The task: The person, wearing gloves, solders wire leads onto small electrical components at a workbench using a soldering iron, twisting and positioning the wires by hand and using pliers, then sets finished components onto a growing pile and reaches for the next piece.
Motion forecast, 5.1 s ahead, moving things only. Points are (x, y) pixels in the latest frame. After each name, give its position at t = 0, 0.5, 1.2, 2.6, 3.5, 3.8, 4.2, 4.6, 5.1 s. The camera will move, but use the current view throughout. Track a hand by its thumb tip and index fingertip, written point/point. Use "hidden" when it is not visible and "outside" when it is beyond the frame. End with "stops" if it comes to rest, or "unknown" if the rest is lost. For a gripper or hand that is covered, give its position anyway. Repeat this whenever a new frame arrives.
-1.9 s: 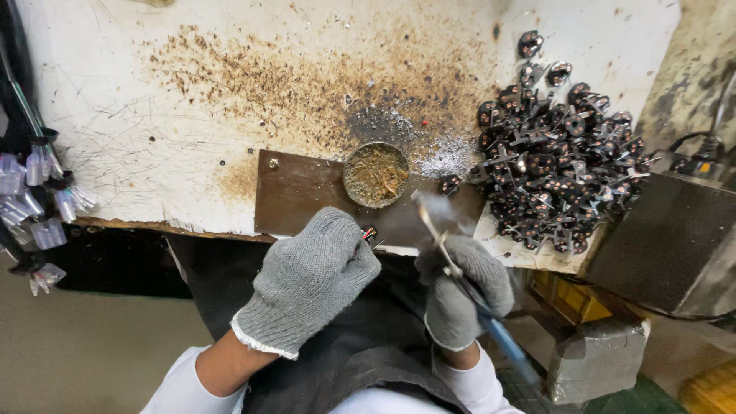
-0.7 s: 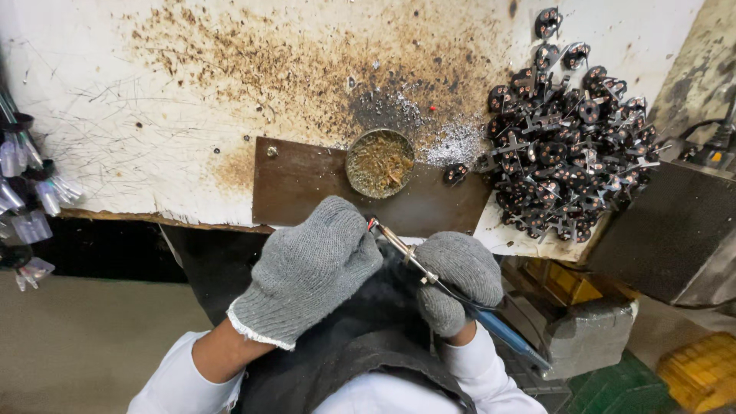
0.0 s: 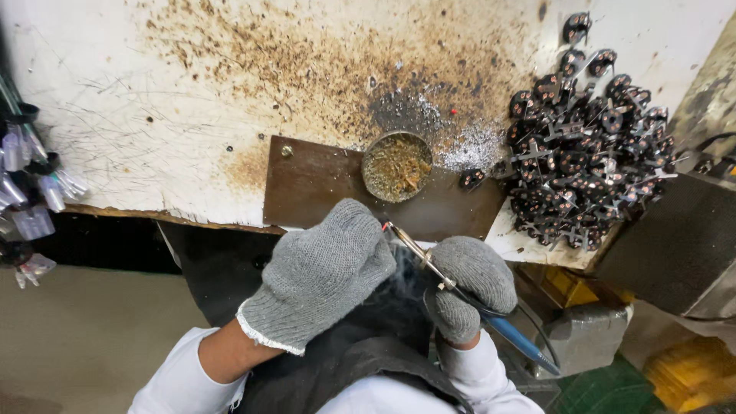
blue-handled soldering iron: (474, 302) (469, 302) (495, 278) (499, 230) (414, 242) (431, 246) (418, 216) (451, 252) (475, 254)
black cable with soldered round component: (384, 228) (383, 225) (385, 220) (361, 216) (361, 211) (301, 223) hidden hidden hidden
left hand: (384, 251)/(371, 239) (385, 247)/(376, 234) (384, 234)/(377, 223) (361, 224)/(352, 217) (359, 216)/(349, 207) (308, 226)/(282, 200) unknown
right hand: (425, 285)/(430, 263) (421, 293)/(426, 263) (461, 270)/(463, 248) (473, 200)/(484, 189) (417, 224)/(415, 197) (413, 217)/(422, 202) (401, 192)/(416, 168) (419, 230)/(455, 210) (453, 230)/(480, 218)

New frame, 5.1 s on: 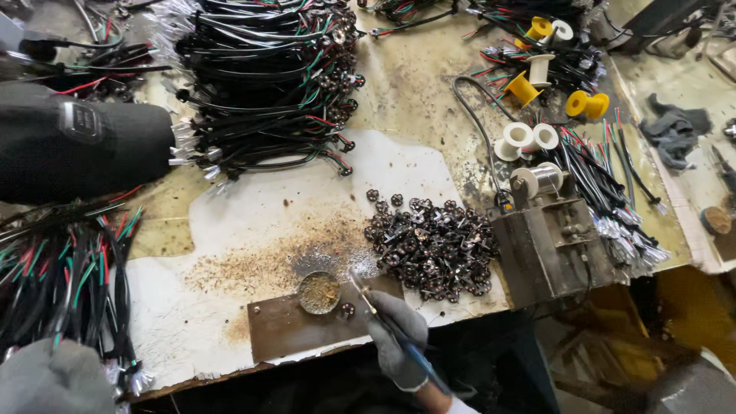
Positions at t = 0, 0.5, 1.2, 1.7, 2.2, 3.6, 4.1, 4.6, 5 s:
blue-handled soldering iron: (396, 331) (403, 347) (452, 307) (412, 350) (410, 351) (414, 346) (425, 340) (424, 331) (398, 334)
black cable with red, green and white leads: (57, 334) (359, 377) (347, 380) (357, 354) (355, 361) (357, 371) (358, 364) (350, 360) (315, 331)
left hand: (168, 338)/(145, 337) (331, 402)/(327, 393) (354, 381)/(357, 380) (353, 360)/(350, 352) (350, 364)/(350, 355) (356, 377)/(353, 363) (357, 365)/(352, 354) (351, 359)/(343, 358) (324, 321)/(317, 325)
right hand: (375, 322)/(383, 306) (390, 358)/(399, 315) (419, 309)/(433, 287) (379, 350)/(387, 313) (372, 362)/(385, 319) (377, 368)/(385, 318) (384, 352)/(403, 301) (384, 336)/(403, 298) (379, 327)/(383, 307)

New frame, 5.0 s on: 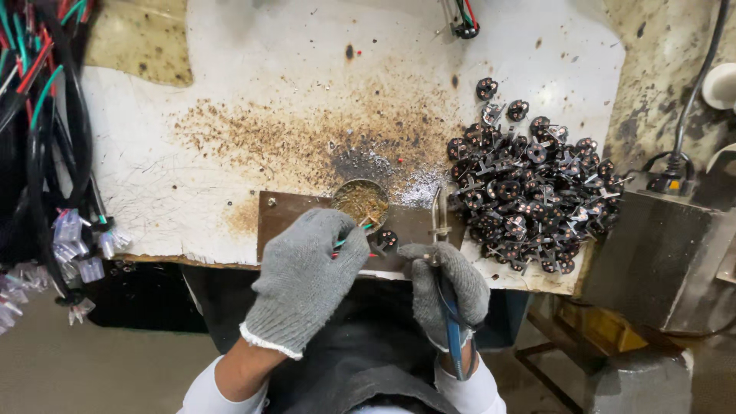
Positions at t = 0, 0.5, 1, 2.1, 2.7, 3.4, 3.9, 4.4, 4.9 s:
blue-handled soldering iron: (443, 282) (444, 286) (400, 276) (444, 338) (453, 329) (452, 344) (439, 338) (479, 295) (541, 326)
black cable with red, green and white leads: (343, 241) (297, 253) (332, 268) (350, 284) (349, 286) (351, 291) (351, 282) stops
small round black component: (386, 239) (386, 239) hidden (360, 255) stops
left hand: (358, 234)/(348, 234) (333, 237)/(324, 233) (351, 256)/(346, 247) (367, 275)/(354, 272) (368, 282)/(352, 273) (370, 283)/(355, 275) (366, 278)/(354, 268) (367, 275)/(352, 268) (364, 270)/(351, 267)
right hand: (420, 260)/(438, 245) (420, 250)/(414, 243) (371, 260)/(386, 241) (404, 324)/(415, 295) (413, 322)/(415, 295) (414, 332)/(419, 302) (413, 326)/(413, 298) (450, 292)/(436, 283) (495, 293)/(522, 306)

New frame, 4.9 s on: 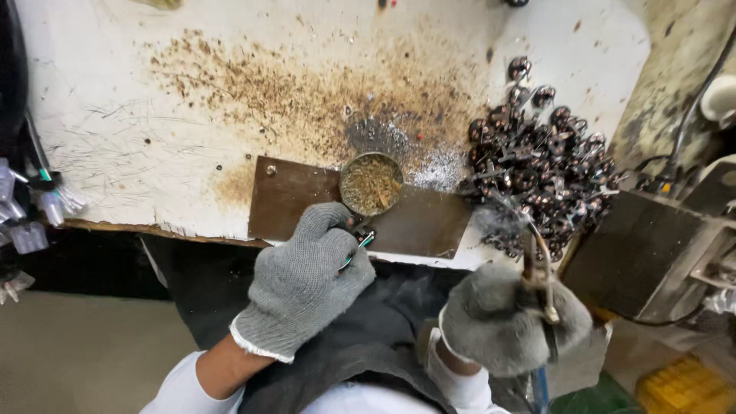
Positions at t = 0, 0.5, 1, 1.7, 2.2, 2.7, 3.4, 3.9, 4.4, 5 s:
blue-handled soldering iron: (543, 316) (447, 285) (469, 301) (430, 320) (585, 381) (461, 278) (477, 295) (417, 312) (444, 295) (444, 255)
black cable with red, green and white leads: (348, 261) (350, 259) (350, 253) (354, 255) (350, 253) (351, 253) (354, 247) (341, 280) (371, 285) (351, 225)
small round black component: (363, 233) (367, 232) (368, 233) (368, 235) (368, 231) (368, 232) (366, 230) (358, 262) (388, 264) (381, 225)
left hand: (364, 249)/(350, 246) (366, 252)/(352, 251) (365, 247)/(353, 243) (369, 257)/(355, 243) (365, 245)/(353, 242) (365, 250)/(353, 245) (366, 245)/(353, 241) (349, 293)/(346, 272) (377, 300)/(375, 285) (368, 219)/(352, 223)
right hand: (497, 281)/(527, 296) (430, 273)/(432, 240) (447, 291)/(450, 268) (405, 296)/(411, 271) (548, 357)/(560, 329) (446, 254)/(465, 239) (454, 259)/(468, 239) (383, 289)/(391, 279) (396, 284)/(438, 268) (415, 225)/(434, 213)

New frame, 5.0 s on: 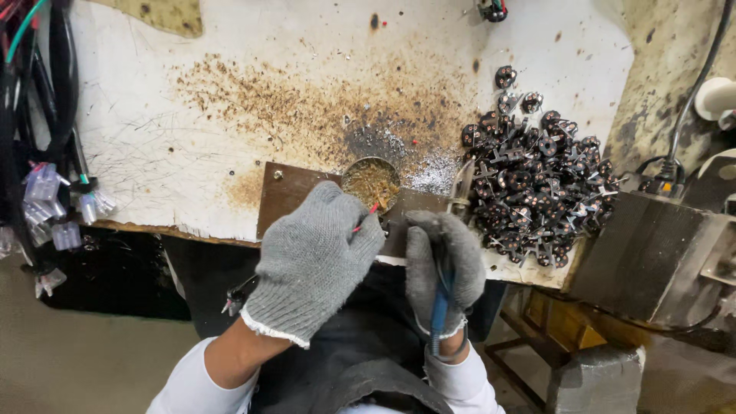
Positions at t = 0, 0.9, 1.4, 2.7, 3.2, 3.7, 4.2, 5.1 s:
blue-handled soldering iron: (446, 259) (410, 283) (409, 280) (408, 287) (407, 285) (455, 308) (434, 329) (461, 312)
black cable with red, green and white leads: (354, 230) (354, 255) (345, 244) (345, 268) (351, 265) stops
small round black component: (383, 229) (389, 254) (365, 238) (368, 243) stops
left hand: (371, 224)/(356, 227) (363, 256)/(365, 245) (352, 248)/(346, 236) (369, 263)/(359, 252) (373, 263)/(357, 254) (370, 261)/(353, 259) (375, 271)/(353, 268) (368, 265)/(352, 257)
right hand: (417, 231)/(435, 217) (369, 262)/(397, 250) (368, 258)/(403, 250) (379, 258)/(402, 252) (380, 256)/(394, 250) (420, 276)/(424, 260) (403, 318)/(408, 295) (415, 299)/(417, 280)

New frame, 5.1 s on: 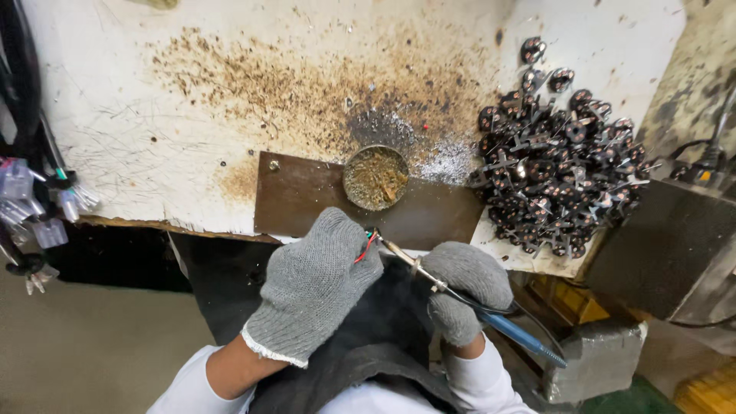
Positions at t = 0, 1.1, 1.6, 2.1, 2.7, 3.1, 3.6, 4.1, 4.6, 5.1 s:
blue-handled soldering iron: (469, 301) (456, 310) (592, 363) (498, 255) (517, 215) (496, 216) (508, 253) (492, 264) (481, 302) (479, 301)
black cable with red, green and white leads: (359, 256) (364, 254) (363, 249) (370, 244) (327, 235) (327, 235) (329, 235) (332, 233) (330, 235) (322, 241)
small round black component: (373, 233) (373, 235) (375, 230) (379, 230) (338, 217) (339, 218) (339, 215) (341, 214) (339, 215) (333, 218)
small round black component: hidden hidden hidden hidden hidden (487, 168) (474, 177) (462, 186) (450, 194) (450, 194)
left hand: (373, 254)/(356, 246) (377, 264)/(364, 251) (377, 243)/(358, 242) (379, 242)/(361, 239) (341, 236)/(319, 230) (344, 236)/(322, 230) (345, 239)/(321, 228) (346, 235)/(324, 228) (343, 235)/(324, 229) (338, 240)/(320, 234)
right hand: (422, 287)/(424, 266) (412, 298)/(414, 270) (495, 269)/(488, 244) (478, 208)/(486, 194) (506, 178)/(518, 165) (494, 187)/(504, 168) (495, 207)/(498, 195) (479, 210)/(475, 198) (466, 247)/(468, 242) (468, 252)/(468, 249)

